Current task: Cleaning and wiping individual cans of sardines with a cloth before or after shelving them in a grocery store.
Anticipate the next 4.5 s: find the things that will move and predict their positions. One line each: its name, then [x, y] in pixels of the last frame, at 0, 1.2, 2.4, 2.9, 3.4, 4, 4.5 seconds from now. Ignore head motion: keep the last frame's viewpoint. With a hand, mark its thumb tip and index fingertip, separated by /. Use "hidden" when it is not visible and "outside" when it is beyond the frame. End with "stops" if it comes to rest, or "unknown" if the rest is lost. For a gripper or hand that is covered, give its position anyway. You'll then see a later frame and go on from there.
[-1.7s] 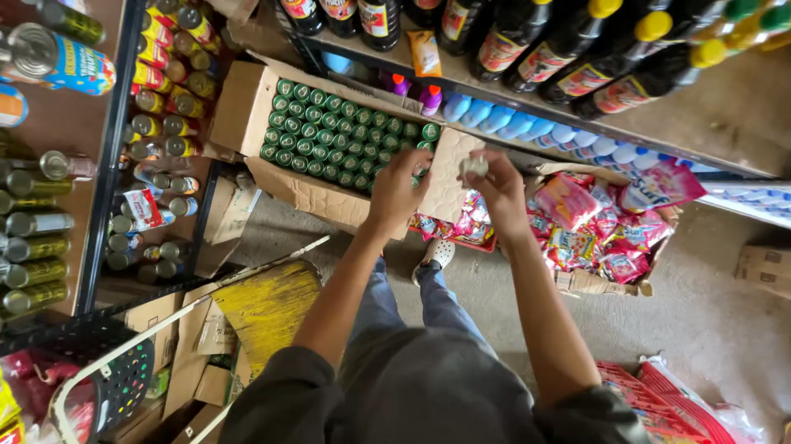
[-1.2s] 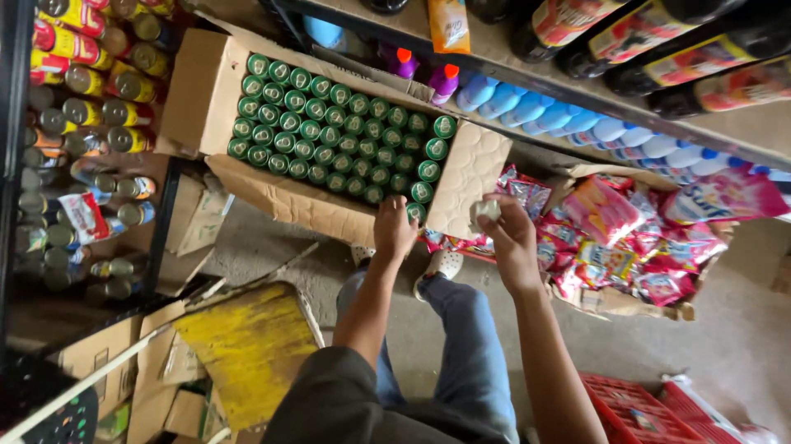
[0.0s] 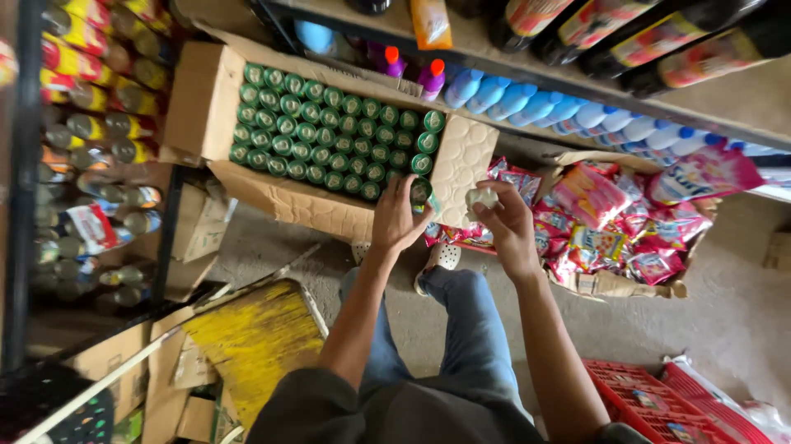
green sardine can: [420, 195] [480, 221] [394, 203] [412, 199] [427, 242] [447, 260] [426, 276]
small white cloth: [481, 200] [478, 376] [392, 322] [396, 361] [421, 349] [475, 327] [460, 305]
left hand: [427, 207]/[416, 176] [427, 195]/[498, 106] [328, 169]/[420, 107] [366, 180]/[443, 129] [366, 207]/[425, 159] [400, 195]/[475, 147] [379, 209]/[470, 136]
right hand: [476, 206]/[479, 186] [486, 370]/[484, 399] [440, 386]/[407, 354] [422, 377]/[380, 396] [466, 356]/[434, 380] [542, 339]/[500, 359] [500, 345]/[480, 364]

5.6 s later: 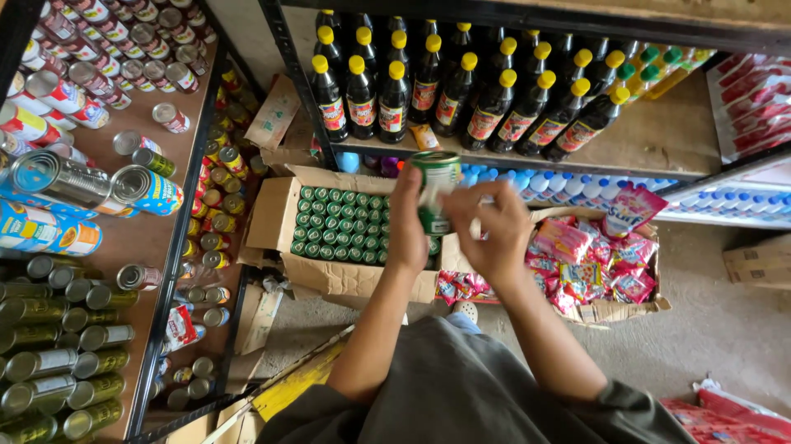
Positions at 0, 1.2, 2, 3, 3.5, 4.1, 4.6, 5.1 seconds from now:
green sardine can: [436, 192] [417, 187] [419, 183] [439, 207] [434, 216] [413, 188] [429, 193] [438, 207]
small white cloth: [439, 195] [421, 217] [423, 224] [438, 165] [440, 179] [417, 225] [431, 194] [439, 166]
left hand: [420, 171]/[430, 150] [392, 167]/[411, 156] [393, 169]/[413, 155] [419, 178]/[433, 153] [418, 186]/[438, 170] [394, 175]/[418, 159] [399, 177]/[414, 161] [420, 175]/[441, 160]
right hand: [449, 199]/[453, 211] [426, 223]/[419, 222] [427, 231]/[418, 230] [451, 170]/[442, 168] [448, 192]/[450, 196] [422, 232]/[414, 231] [437, 204]/[444, 214] [452, 172]/[446, 167]

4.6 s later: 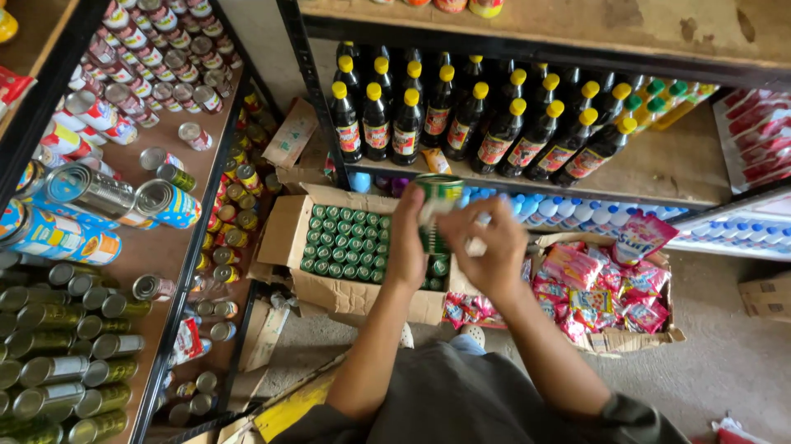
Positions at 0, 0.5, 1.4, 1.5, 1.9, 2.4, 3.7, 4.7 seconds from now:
green sardine can: [439, 212] [448, 226] [440, 215] [428, 199] [428, 202] [426, 200] [423, 203] [438, 225]
small white cloth: [441, 212] [450, 186] [446, 194] [429, 229] [430, 220] [428, 231] [424, 233] [438, 191]
left hand: [411, 197]/[424, 182] [432, 195]/[451, 182] [422, 191]/[438, 180] [408, 183]/[430, 168] [404, 190]/[424, 176] [405, 183]/[429, 172] [406, 186]/[417, 177] [425, 192]/[437, 174]
right hand: [447, 222]/[453, 232] [462, 192]/[457, 187] [449, 209]/[451, 213] [433, 239]/[426, 238] [436, 229]/[435, 227] [433, 237]/[427, 236] [429, 240]/[424, 234] [450, 198]/[444, 193]

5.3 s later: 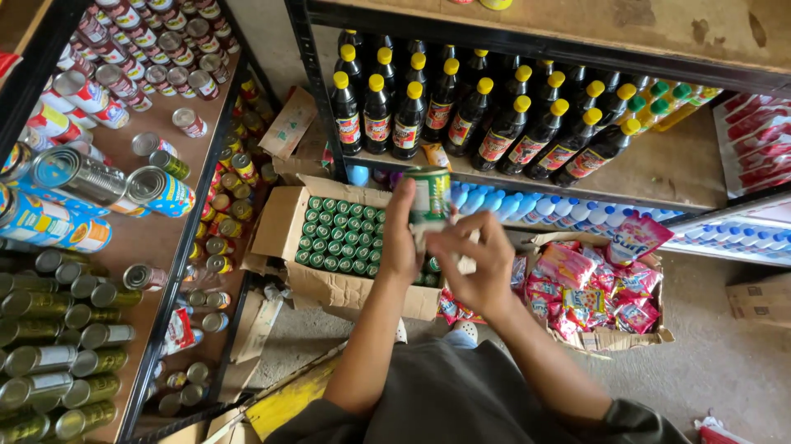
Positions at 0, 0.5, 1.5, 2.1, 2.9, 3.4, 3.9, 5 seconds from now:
green sardine can: [429, 201] [430, 202] [448, 222] [443, 209] [448, 214] [453, 220] [441, 219] [435, 215]
small white cloth: [431, 233] [433, 234] [453, 193] [439, 218] [467, 215] [458, 208] [456, 218] [442, 234]
left hand: [415, 186]/[427, 169] [416, 180]/[435, 165] [435, 192]/[446, 175] [418, 185]/[447, 186] [463, 225]/[456, 190] [470, 233]/[466, 196] [467, 224]/[458, 194] [446, 229]/[445, 190]
right hand: [432, 243]/[429, 235] [426, 244]/[424, 239] [459, 206]/[459, 199] [447, 225]/[452, 224] [478, 218]/[475, 216] [472, 204]/[468, 203] [469, 218]/[463, 218] [448, 234]/[447, 236]

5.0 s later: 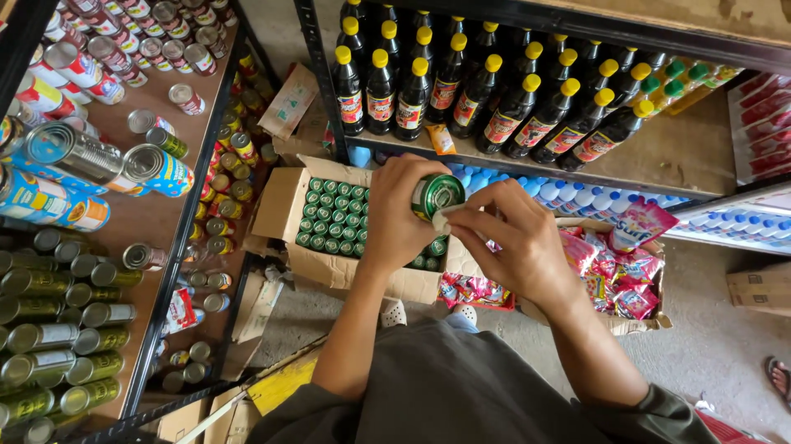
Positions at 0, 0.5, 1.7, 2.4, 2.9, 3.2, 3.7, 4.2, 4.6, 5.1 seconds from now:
green sardine can: [438, 199] [438, 200] [433, 208] [438, 215] [451, 209] [457, 203] [450, 210] [461, 202] [457, 205] [461, 198]
small white cloth: [445, 218] [454, 194] [455, 192] [461, 196] [476, 193] [467, 194] [445, 191] [457, 185] [458, 187] [469, 194]
left hand: [449, 213]/[448, 173] [461, 204]/[452, 177] [472, 207]/[445, 185] [476, 215]/[452, 187] [487, 217]/[466, 183] [491, 216]/[470, 163] [476, 218]/[457, 153] [483, 218]/[464, 141] [482, 216]/[458, 149] [479, 209]/[461, 145]
right hand: [451, 219]/[450, 221] [465, 194]/[466, 197] [612, 272]/[597, 246] [637, 287]/[610, 260] [707, 295]/[659, 251] [477, 206]/[470, 197] [462, 204]/[454, 193] [487, 194]/[467, 191] [483, 197]/[470, 189] [484, 196]/[473, 189]

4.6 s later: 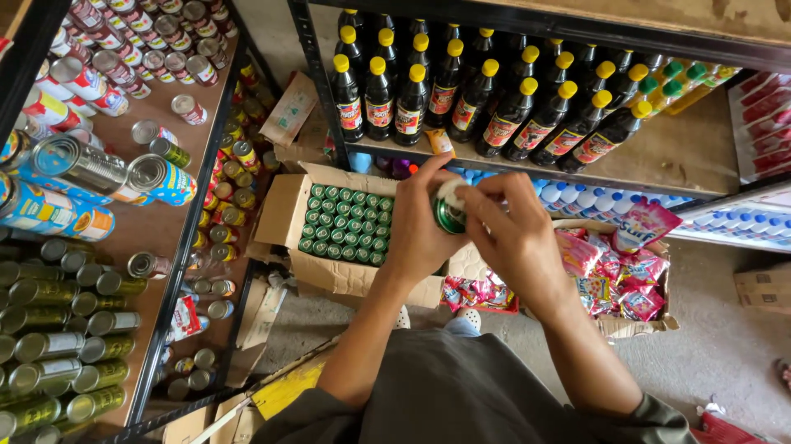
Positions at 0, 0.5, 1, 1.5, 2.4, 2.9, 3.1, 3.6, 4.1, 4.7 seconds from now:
green sardine can: [451, 210] [455, 203] [441, 199] [445, 202] [449, 200] [457, 208] [450, 203] [428, 197] [428, 197] [436, 191]
small white cloth: [451, 192] [461, 199] [448, 199] [452, 201] [455, 212] [463, 194] [464, 198] [494, 192] [459, 209] [458, 205]
left hand: [476, 221]/[451, 154] [473, 214]/[454, 151] [463, 215]/[436, 149] [471, 214]/[447, 153] [472, 214]/[446, 149] [477, 216]/[460, 159] [472, 215]/[452, 156] [406, 163]/[406, 166] [398, 165]/[428, 173] [410, 161]/[439, 170]
right hand: [476, 202]/[463, 194] [477, 201]/[466, 194] [469, 201]/[459, 198] [468, 203]/[460, 201] [470, 212]/[466, 212] [484, 198]/[476, 196] [483, 200]/[480, 201] [504, 198]/[496, 193] [475, 213]/[447, 213] [456, 211]/[442, 216]

